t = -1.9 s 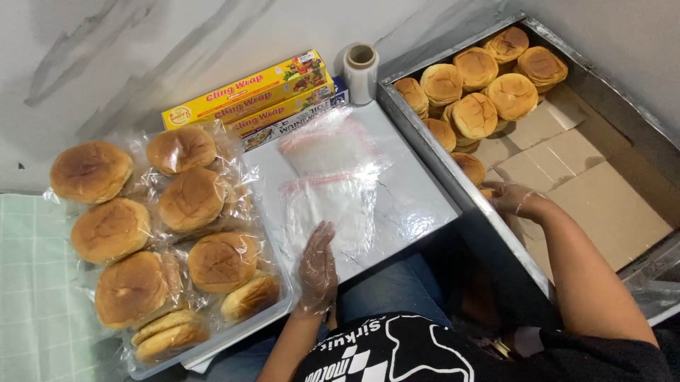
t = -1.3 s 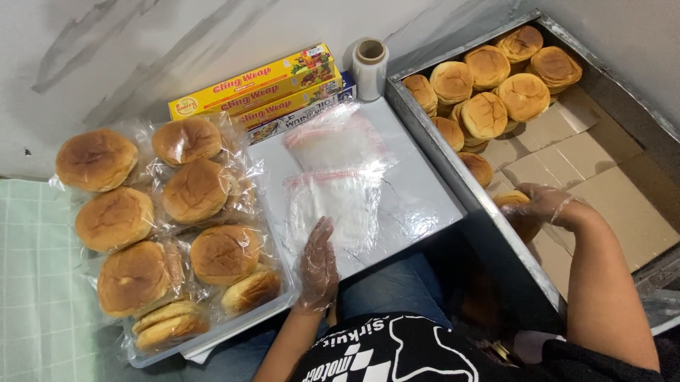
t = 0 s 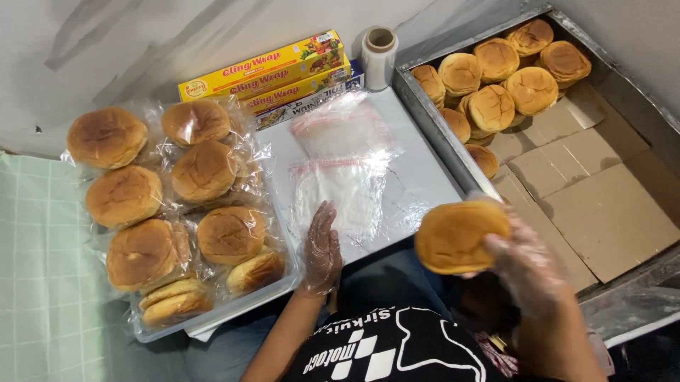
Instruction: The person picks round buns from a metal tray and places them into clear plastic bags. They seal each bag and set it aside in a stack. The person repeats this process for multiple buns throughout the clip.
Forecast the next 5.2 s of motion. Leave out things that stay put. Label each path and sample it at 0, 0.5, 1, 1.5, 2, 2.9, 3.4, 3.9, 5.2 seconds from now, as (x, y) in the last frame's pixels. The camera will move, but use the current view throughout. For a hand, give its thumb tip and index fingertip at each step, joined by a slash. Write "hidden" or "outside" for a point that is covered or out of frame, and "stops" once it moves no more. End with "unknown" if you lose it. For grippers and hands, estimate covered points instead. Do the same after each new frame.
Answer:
round golden bun: (460, 237) (374, 224) (364, 221) (357, 224) (406, 215) (372, 259) (375, 254) (388, 268) (379, 267)
clear plastic bag: (340, 197) (340, 197) (340, 197) (351, 217) (399, 215) (377, 259) (381, 254) (396, 265) (382, 262)
left hand: (331, 230)/(333, 211) (354, 247)/(357, 221) (386, 265)/(395, 244) (399, 277)/(411, 257) (354, 255)/(315, 224) (370, 242)/(359, 218) (358, 229)/(364, 220) (355, 228)/(375, 220) (375, 287)/(360, 231)
right hand: (486, 244)/(465, 203) (393, 226)/(387, 204) (392, 242)/(385, 217) (392, 232)/(379, 223) (428, 235)/(424, 198) (395, 265)/(384, 232) (395, 254)/(387, 225) (397, 253)/(386, 238) (402, 262)/(393, 260)

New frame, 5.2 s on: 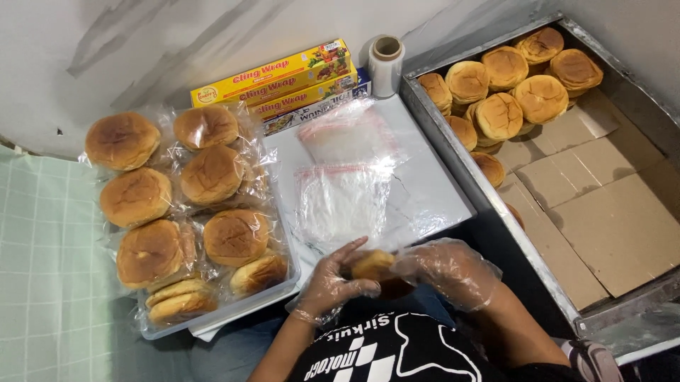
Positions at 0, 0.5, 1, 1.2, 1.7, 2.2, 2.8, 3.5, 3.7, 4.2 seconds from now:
round golden bun: (379, 272) (383, 285) (377, 265) (384, 256) (385, 243) (374, 225) (374, 227) (375, 229) (376, 228) (366, 229)
clear plastic bag: (382, 267) (387, 275) (378, 256) (384, 248) (385, 241) (376, 231) (375, 229) (375, 229) (376, 228) (368, 230)
left hand: (375, 292)/(362, 236) (365, 264)/(375, 262) (350, 247)/(367, 244) (351, 244)/(359, 241) (353, 243)/(360, 235) (359, 267)/(363, 258) (355, 247)/(345, 261) (355, 240)/(345, 252) (354, 240)/(345, 254) (350, 241)/(345, 250)
right hand: (402, 268)/(393, 265) (442, 260)/(454, 220) (403, 239)/(391, 240) (407, 227)/(405, 225) (412, 228)/(409, 234) (414, 245)/(409, 244) (405, 233)/(404, 233) (395, 220)/(407, 223) (406, 211)/(416, 204) (358, 265)/(354, 220)

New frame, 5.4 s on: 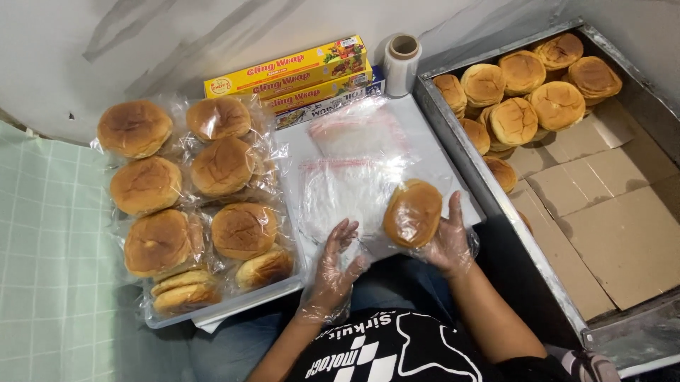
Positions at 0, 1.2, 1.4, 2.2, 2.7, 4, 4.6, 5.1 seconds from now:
round golden bun: (413, 213) (373, 263) (369, 259) (361, 251) (328, 245) (251, 221) stops
clear plastic bag: (411, 215) (377, 260) (372, 259) (363, 251) (329, 246) (252, 220) stops
left hand: (368, 258)/(348, 218) (384, 269)/(369, 244) (382, 267)/(364, 240) (374, 247)/(353, 231) (314, 264)/(308, 243) (285, 233)/(253, 198) (263, 192)/(218, 145) (204, 170)/(190, 149)
right hand: (460, 188)/(401, 191) (417, 207)/(384, 207) (378, 235)/(374, 224) (390, 249)/(384, 204) (357, 255)/(351, 239) (325, 198)/(332, 182) (335, 197)/(340, 185) (333, 195)/(334, 185)

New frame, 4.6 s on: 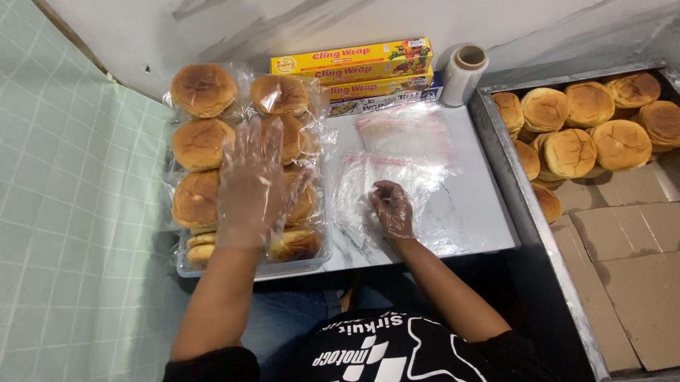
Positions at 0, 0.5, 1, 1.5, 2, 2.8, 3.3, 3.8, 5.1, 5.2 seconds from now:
bun in a clear bag: (288, 139) (288, 139) (288, 139) (286, 131) (278, 74) (258, 72) (264, 75) (315, 86) (399, 254) (406, 273)
left hand: (307, 174)/(276, 122) (257, 143)/(247, 122) (242, 287)/(219, 285) (237, 276)/(215, 273) (252, 258)/(225, 268) (236, 272)/(209, 272) (250, 266)/(221, 260) (261, 298)/(236, 312) (357, 263)/(350, 229) (352, 272)/(353, 234)
right hand: (370, 194)/(377, 184) (369, 192)/(372, 183) (314, 143)/(321, 151) (325, 113)/(322, 111) (325, 89)/(328, 89) (248, 95)/(239, 69) (308, 116)/(280, 86) (354, 54)/(356, 58) (441, 226)/(412, 209) (434, 234)/(408, 223)

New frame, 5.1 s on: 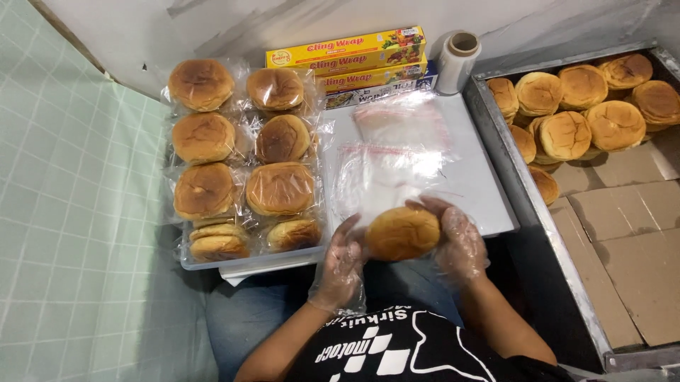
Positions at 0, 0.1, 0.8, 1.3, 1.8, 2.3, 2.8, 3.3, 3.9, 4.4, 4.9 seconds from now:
bun in a clear bag: (403, 233) (410, 250) (387, 244) (392, 244) (409, 249) (411, 238) (407, 237) (406, 236) (395, 252) (394, 270) (386, 269)
left hand: (361, 248)/(352, 216) (357, 256)/(355, 220) (355, 225)/(368, 213) (361, 227)/(377, 217) (364, 236)/(370, 253) (364, 232)/(349, 218) (366, 238)/(376, 222) (370, 237)/(372, 216) (367, 242)/(364, 240) (369, 253)/(366, 250) (346, 243)/(346, 240)
right hand: (443, 205)/(413, 191) (436, 213)/(411, 205) (413, 224)/(419, 220) (418, 213)/(415, 205) (431, 202)/(434, 224) (447, 194)/(444, 217) (448, 193)/(443, 213) (448, 195)/(441, 189) (421, 220)/(424, 234) (423, 261)/(433, 271) (421, 277)/(393, 234)

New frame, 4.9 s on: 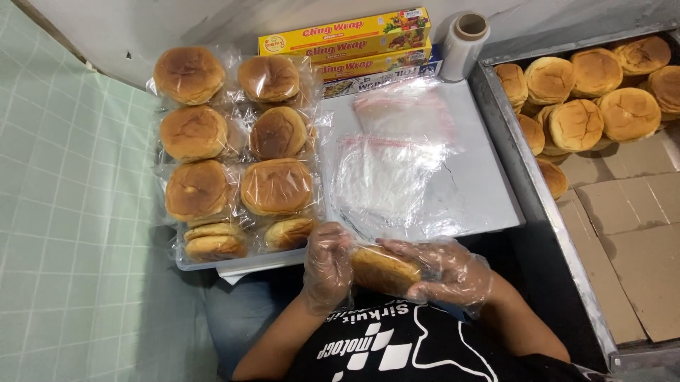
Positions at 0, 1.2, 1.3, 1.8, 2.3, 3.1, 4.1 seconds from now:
round golden bun: (276, 187) (276, 187) (276, 187) (276, 187) (276, 187) (276, 187) (303, 185)
clear plastic bag: (276, 187) (276, 187) (276, 187) (276, 187) (276, 187) (276, 187) (303, 185)
bun in a clear bag: (386, 271) (376, 184) (366, 137) (273, 58) (267, 60) stops
left hand: (344, 244)/(344, 240) (291, 287)/(271, 266) (259, 301)/(240, 303) (271, 284)/(258, 284) (271, 284)/(260, 281) stops
right hand: (422, 281)/(393, 235) (390, 184)/(375, 158) (392, 139)/(379, 130) (281, 47)/(297, 60) (259, 99)/(248, 60) (306, 186)/(314, 147) (325, 182)/(338, 156)

